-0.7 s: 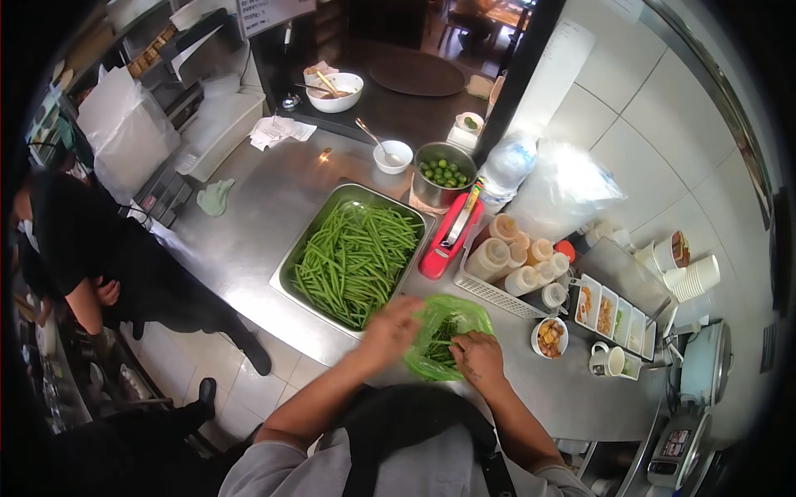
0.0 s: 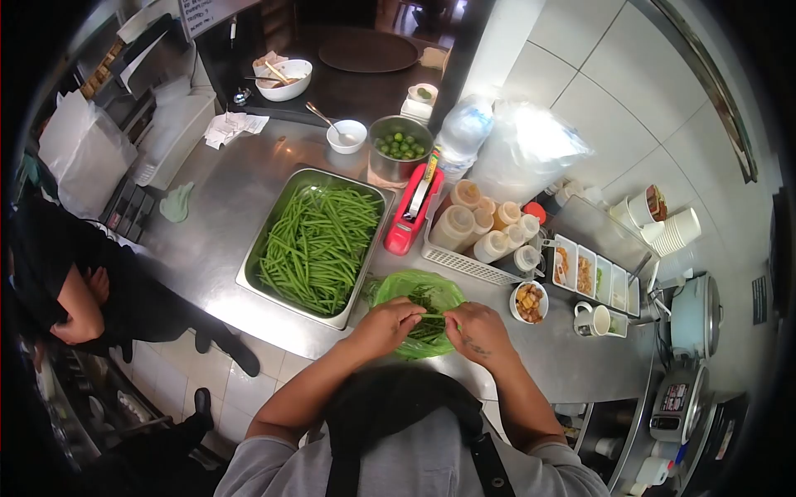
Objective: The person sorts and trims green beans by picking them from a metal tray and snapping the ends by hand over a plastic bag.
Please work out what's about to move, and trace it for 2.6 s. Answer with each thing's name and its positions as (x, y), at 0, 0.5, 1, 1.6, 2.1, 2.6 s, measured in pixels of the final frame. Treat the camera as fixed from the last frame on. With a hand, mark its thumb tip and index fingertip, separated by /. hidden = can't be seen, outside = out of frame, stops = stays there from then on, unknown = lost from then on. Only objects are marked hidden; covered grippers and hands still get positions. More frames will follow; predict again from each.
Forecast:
green bean: (432, 316) (397, 290) (403, 303) hidden hidden hidden
green bean: hidden hidden hidden hidden (409, 312) (434, 316)
left hand: (418, 319)/(423, 312) (394, 290)/(404, 291) (399, 299)/(409, 297) (335, 275)/(334, 267) (393, 324)/(400, 312) (422, 322)/(429, 312)
right hand: (449, 322)/(448, 316) (435, 317)/(433, 300) (434, 307)/(431, 308) (434, 314)/(435, 315) (412, 309)/(413, 305) (443, 322)/(445, 319)

